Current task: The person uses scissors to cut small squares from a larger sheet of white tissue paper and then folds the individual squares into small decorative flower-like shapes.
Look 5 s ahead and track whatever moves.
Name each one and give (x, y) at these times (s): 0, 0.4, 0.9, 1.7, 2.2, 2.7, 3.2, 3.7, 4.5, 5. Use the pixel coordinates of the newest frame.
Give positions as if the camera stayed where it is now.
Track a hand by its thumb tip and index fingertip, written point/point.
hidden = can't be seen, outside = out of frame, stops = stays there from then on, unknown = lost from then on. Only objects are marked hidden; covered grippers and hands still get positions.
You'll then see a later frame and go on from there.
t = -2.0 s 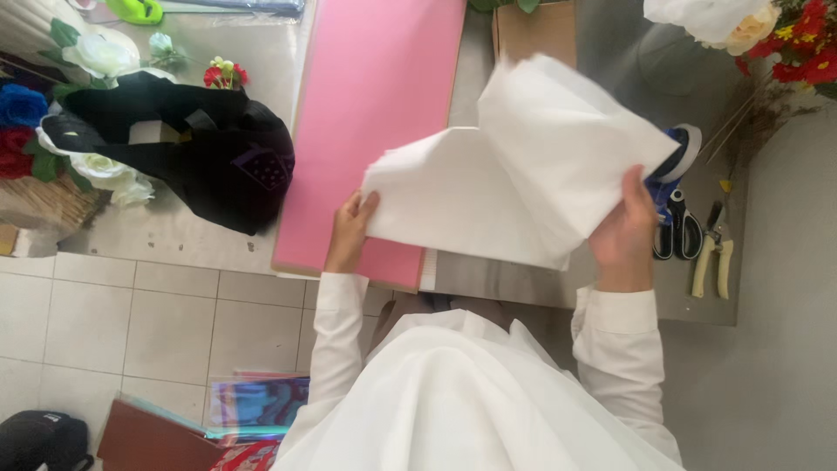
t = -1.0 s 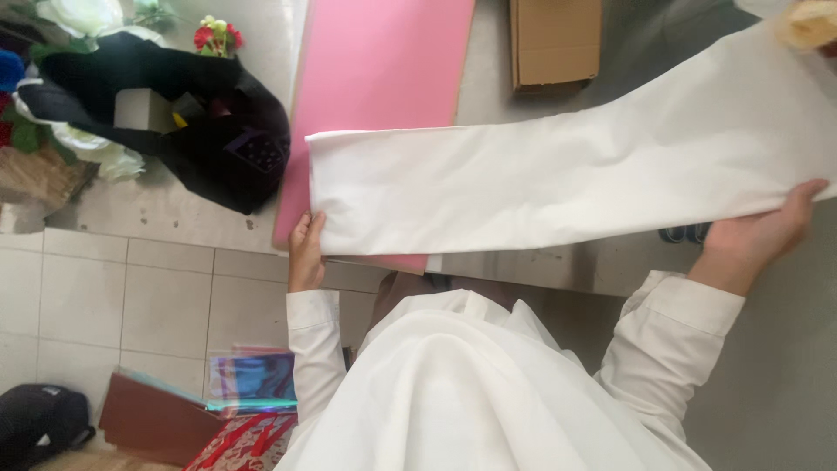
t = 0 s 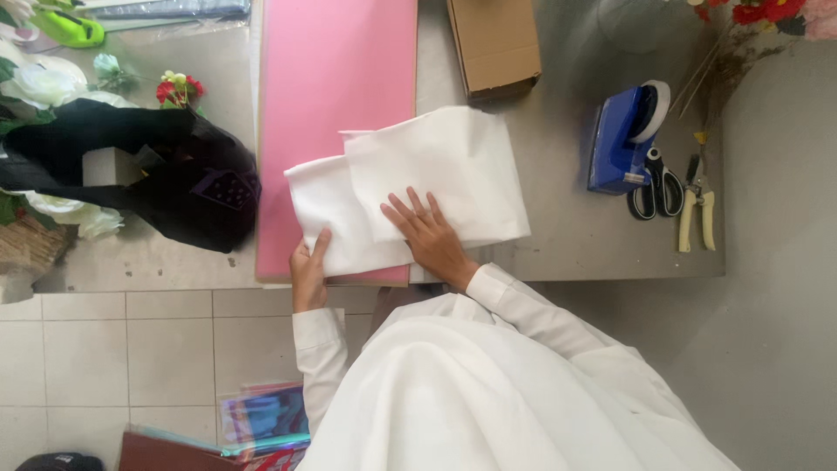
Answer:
large white tissue paper sheet: (418, 183) (412, 195) (414, 118) (447, 100) (439, 127) (452, 103) stops
black and white handled scissors: (655, 181) (655, 181) (655, 181) (655, 181) (656, 180) (655, 226) (396, 280) (459, 244) (471, 270) (449, 248)
left hand: (328, 227)/(326, 226) (319, 217)/(315, 208) (294, 256)/(292, 246) (345, 219)/(346, 215) (337, 222)/(329, 216) (342, 263)/(342, 253) (357, 260)/(350, 255) (357, 265)/(351, 258) (402, 221)/(403, 221) (410, 212)/(412, 213)
right hand: (397, 232)/(382, 206) (440, 194)/(431, 165) outside (570, 72)/(580, 38) (643, 200)/(671, 184) (650, 269)/(631, 265) (404, 289)/(420, 303) (474, 238)/(471, 265) (487, 271)/(476, 295) (455, 244)/(459, 261)

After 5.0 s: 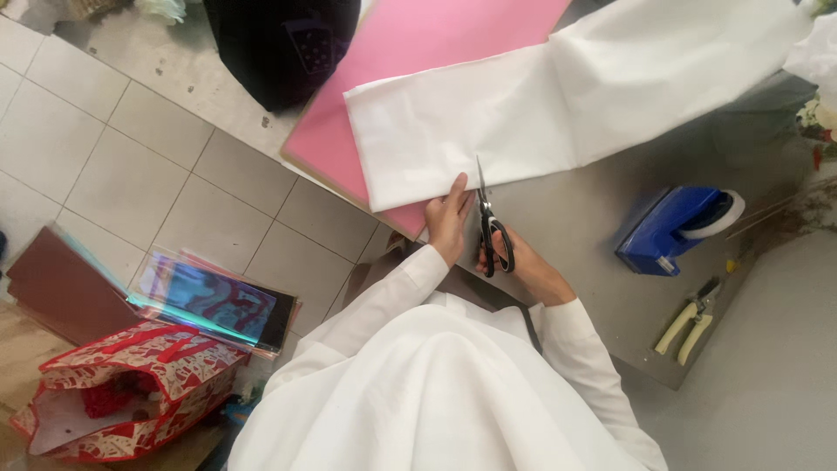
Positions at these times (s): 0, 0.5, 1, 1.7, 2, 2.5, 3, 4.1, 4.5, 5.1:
black and white handled scissors: (489, 225) (480, 223) (479, 222) (484, 222) (484, 225) (482, 227) (482, 213) (474, 200) (473, 198) (466, 185)
left hand: (466, 176)/(460, 180) (462, 176)/(455, 182) (464, 173)/(454, 179) (470, 173)/(458, 180) (469, 174)/(458, 179) (468, 176)/(456, 181) (456, 177)/(456, 194) (455, 168)/(447, 174) (447, 155)/(440, 166) (451, 161)/(448, 174)
right hand: (493, 225)/(481, 245) (478, 231)/(475, 246) (480, 229)/(481, 244) (483, 231)/(481, 243) (479, 234)/(483, 246) (473, 240)/(481, 249) (475, 220)/(482, 233) (460, 206)/(472, 218) (461, 208)/(474, 217) (456, 186)/(465, 206)

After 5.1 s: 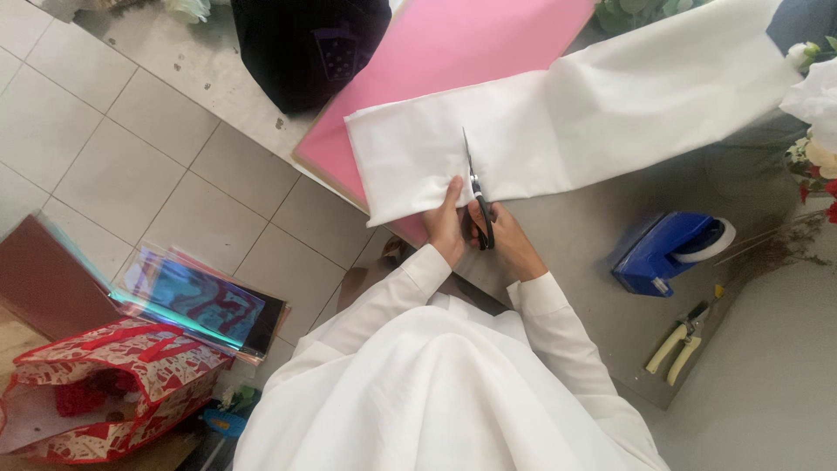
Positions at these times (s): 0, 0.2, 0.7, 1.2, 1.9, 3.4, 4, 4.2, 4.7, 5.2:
large white tissue paper sheet: (562, 128) (560, 129) (559, 129) (558, 128) (553, 129) (546, 129) (544, 125) (544, 123) (548, 121) (608, 99)
black and white handled scissors: (479, 199) (477, 200) (476, 190) (476, 179) (468, 170) (456, 156) (457, 149) (457, 147) (453, 141) (496, 153)
left hand: (464, 175)/(458, 187) (458, 175)/(451, 185) (462, 177)/(452, 189) (451, 174)/(440, 177) (447, 176)/(436, 176) (444, 179)/(428, 184) (445, 181)/(422, 183) (447, 184)/(423, 186) (445, 189)/(409, 192) (424, 189)/(402, 181)
right hand: (468, 200)/(474, 219) (463, 204)/(469, 219) (464, 192)/(470, 222) (464, 181)/(468, 206) (445, 161)/(458, 177) (447, 155)/(446, 176) (448, 150)/(460, 174) (447, 150)/(461, 173) (446, 144)/(458, 167) (465, 187)/(499, 168)

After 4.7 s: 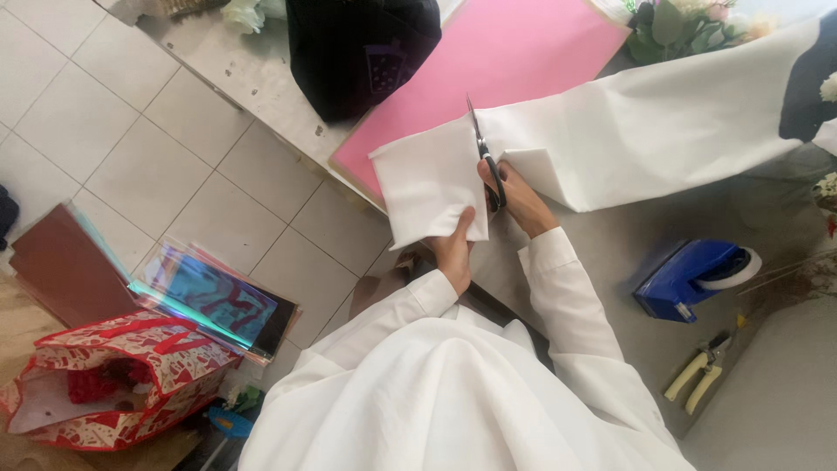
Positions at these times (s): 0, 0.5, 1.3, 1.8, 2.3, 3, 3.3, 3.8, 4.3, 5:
large white tissue paper sheet: (582, 144) (644, 127) (673, 111) (570, 55) (548, 132) (559, 128) (559, 128) (555, 129) outside (248, 39)
small white tissue paper piece: hidden (421, 180) (320, 185) (299, 193) (341, 175) (445, 182) (434, 188) (406, 203) (473, 191) (463, 170)
black and white handled scissors: (487, 158) (529, 172) (596, 99) (636, 32) (657, 176) (600, 245) stops
left hand: (477, 203)/(439, 204) (459, 201)/(435, 193) (331, 204)/(321, 193) (312, 208)/(305, 197) (351, 189)/(341, 177) (458, 208)/(435, 190) (425, 202)/(426, 205) (391, 217)/(397, 220) (423, 207)/(436, 214) (343, 158)/(350, 161)
right hand: (481, 160)/(489, 183) (499, 202)/(531, 186) (544, 110)/(572, 108) outside (619, 178)/(648, 189) (589, 263)/(619, 264) (561, 212)/(570, 178) (523, 180)/(507, 141) (394, 60)/outside (253, 106)/(227, 65)

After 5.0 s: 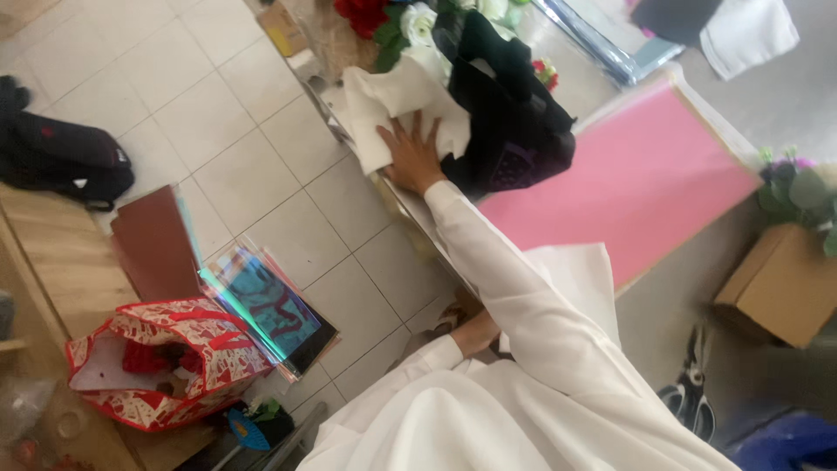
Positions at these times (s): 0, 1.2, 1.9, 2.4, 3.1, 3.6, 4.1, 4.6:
large white tissue paper sheet: (403, 111) (425, 123) stops
small white tissue paper piece: (575, 277) (648, 292) (662, 302) (707, 335) (694, 338) (699, 336) (681, 328) (685, 299)
left hand: (459, 234)/(462, 236) (611, 257)/(610, 255) (608, 300)/(593, 267) (678, 358)/(684, 329) (686, 335)/(674, 332) (695, 351)/(678, 331) (648, 308)/(634, 308) (590, 291)/(578, 278)
right hand: (387, 165)/(377, 128) (676, 335)/(678, 339) (672, 351)/(660, 341) (691, 344)/(689, 351) (701, 345)/(687, 344) (706, 351)/(689, 350) (718, 361)/(701, 360) (712, 399)/(708, 391)

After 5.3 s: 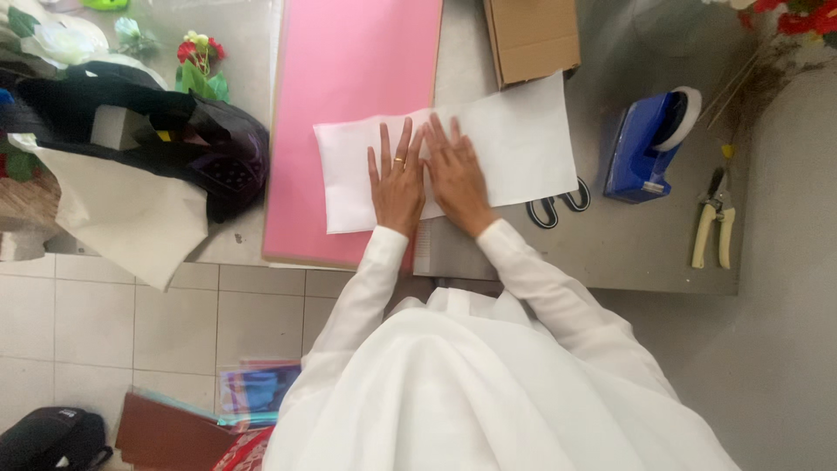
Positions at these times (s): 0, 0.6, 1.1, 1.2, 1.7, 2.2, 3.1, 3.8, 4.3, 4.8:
small white tissue paper piece: (451, 154) (441, 162) (442, 163) (442, 162) (427, 173) (424, 181) (445, 163) (434, 167) (436, 171) (441, 154)
black and white handled scissors: (556, 203) (556, 203) (556, 203) (556, 203) (556, 203) (556, 203) (575, 247) (529, 235) (530, 226) (537, 211)
left hand: (421, 159)/(423, 128) (362, 167)/(340, 141) (358, 187)/(325, 189) (356, 189)/(331, 186) (390, 198)/(340, 174) (401, 201)/(393, 214) (430, 131)/(427, 123) (390, 165)/(381, 156) (490, 215)/(511, 218) (499, 170)/(503, 176)
right hand: (424, 157)/(422, 125) (472, 143)/(479, 113) (540, 144)/(561, 137) (542, 138)/(559, 136) (473, 160)/(478, 139) (462, 185)/(466, 168) (618, 257)/(549, 273) (565, 240)/(502, 254) (564, 237)/(510, 246) (563, 213)/(519, 234)

